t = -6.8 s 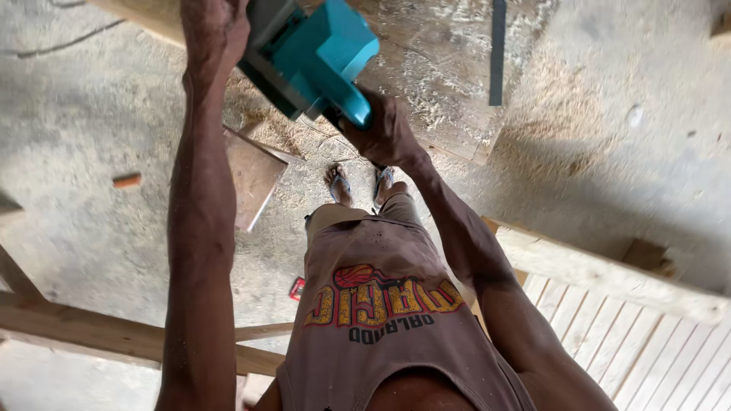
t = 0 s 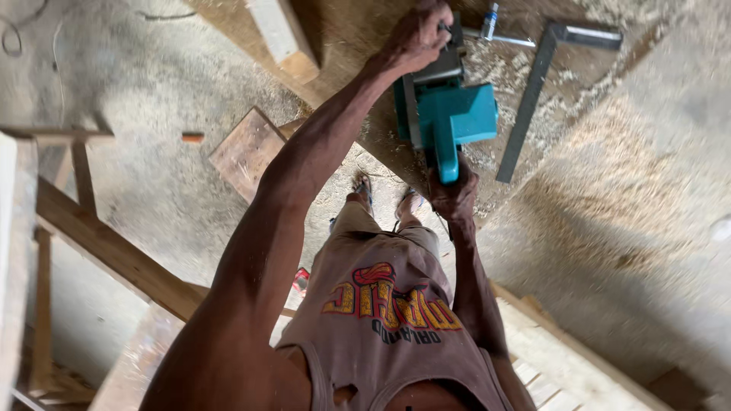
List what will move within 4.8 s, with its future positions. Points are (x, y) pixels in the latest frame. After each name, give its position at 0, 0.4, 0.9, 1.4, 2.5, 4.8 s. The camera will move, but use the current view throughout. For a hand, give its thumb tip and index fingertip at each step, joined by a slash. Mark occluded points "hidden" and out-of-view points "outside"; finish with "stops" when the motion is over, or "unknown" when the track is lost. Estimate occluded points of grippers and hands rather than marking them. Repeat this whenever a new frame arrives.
teal electric hand planer: (443, 105) (389, 111) (328, 95) (328, 72) (296, 2) outside
left hand: (458, 23)/(459, 10) (375, 32)/(366, 21) outside (321, 84)/(342, 86) (313, 66)/(337, 61) (308, 61)/(321, 70)
right hand: (433, 170)/(442, 159) (396, 185)/(404, 172) (341, 170)/(351, 164) (348, 147)/(354, 148) (324, 79)/(325, 73) outside

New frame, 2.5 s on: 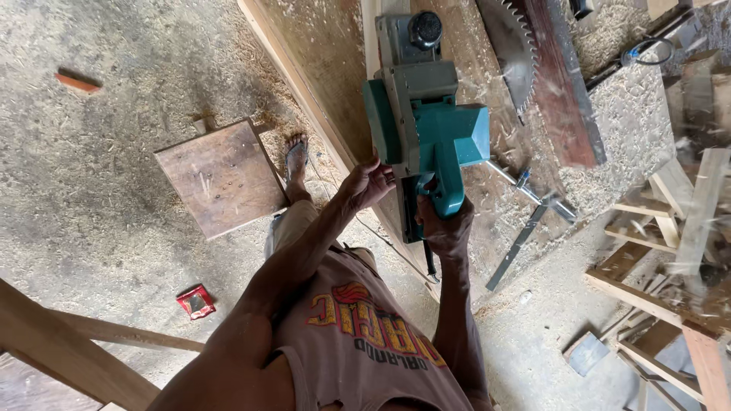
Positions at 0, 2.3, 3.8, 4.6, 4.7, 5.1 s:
teal electric hand planer: (423, 120) outside hidden (425, 63) (425, 92) (449, 201)
left hand: (382, 151)/(396, 149) (370, 137)/(364, 139) (395, 124)/(376, 85) outside (432, 16)/outside (462, 131)/(457, 126)
right hand: (422, 195)/(425, 190) outside unknown

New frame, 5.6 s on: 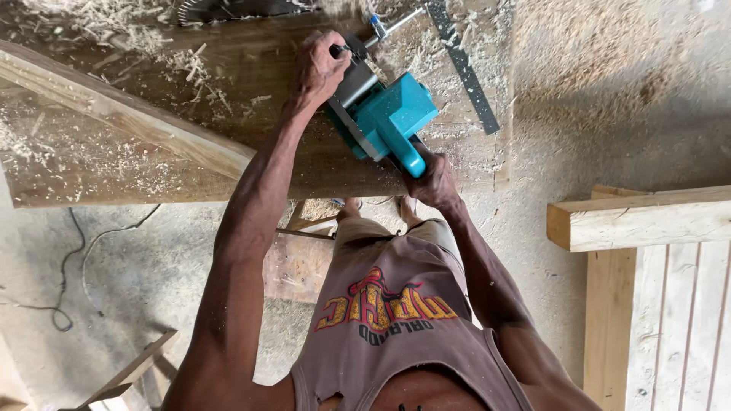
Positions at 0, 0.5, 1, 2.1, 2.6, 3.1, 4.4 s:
teal electric hand planer: (379, 112) (377, 112) (380, 106) (387, 100) (382, 83) (369, 108) (356, 108)
left hand: (355, 45)/(347, 40) (386, 66)/(381, 63) (380, 56)/(374, 51) (340, 303)/(342, 296) (330, 297)/(326, 292) (350, 306)/(347, 301) (353, 190)/(381, 177)
right hand: (404, 168)/(402, 152) (400, 169)/(401, 147) (402, 162)/(403, 145) (408, 144)/(406, 129) (401, 124)/(407, 111) (378, 129)/(389, 115) (382, 132)/(380, 132)

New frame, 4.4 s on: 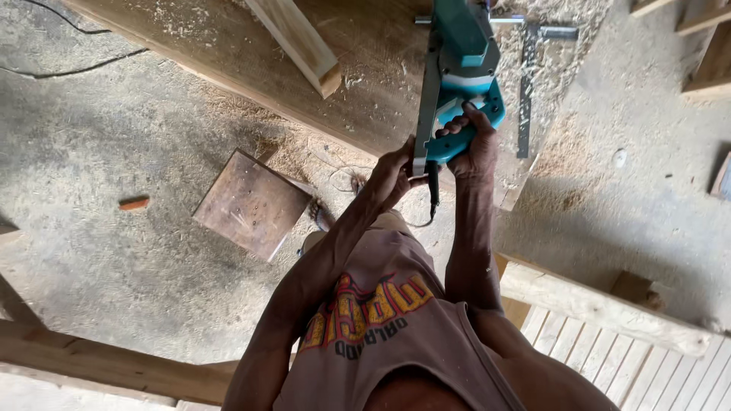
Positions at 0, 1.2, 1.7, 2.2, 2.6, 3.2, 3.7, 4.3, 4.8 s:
teal electric hand planer: (457, 74) (458, 87) (444, 89) (446, 88) (449, 87) (437, 93) stops
metal T-handle socket wrench with blue band: (493, 19) (493, 19) (493, 19) (526, 13) (578, 39) (558, 81) (543, 79) (532, 87) (516, 92)
left hand: (408, 146)/(426, 151) (404, 165)/(393, 132) (398, 163)/(375, 127) (399, 166)/(389, 113) (435, 138)/(436, 97) (453, 130)/(475, 112) (459, 134)/(477, 111) (456, 137)/(480, 107) (457, 135)/(479, 106)
right hand: (469, 106)/(467, 106) (490, 165)/(467, 168) unknown

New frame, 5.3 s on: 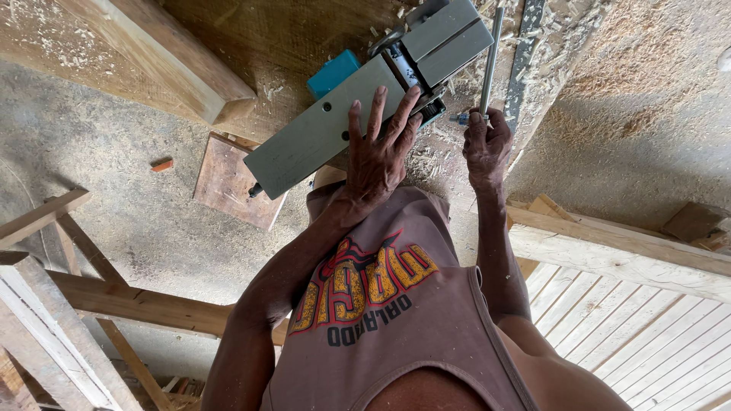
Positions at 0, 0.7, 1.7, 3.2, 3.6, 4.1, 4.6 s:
teal electric hand planer: (369, 94) (370, 93) (370, 95) (374, 93) (383, 104) (398, 130) (400, 129)
metal T-handle socket wrench with blue band: (489, 75) (481, 79) (503, 81) (488, 70) stops
left hand: (399, 137)/(417, 113) (406, 138)/(429, 106) (410, 130)/(419, 116) (375, 141)/(342, 93) (365, 161)/(344, 106) (381, 179)/(378, 149) (380, 183)/(369, 144)
right hand: (474, 114)/(469, 116) (468, 113)/(464, 115) (482, 118)/(477, 119) (440, 100)/(424, 114) (439, 116)/(429, 119) (438, 148)/(443, 138) (443, 147)/(449, 140)

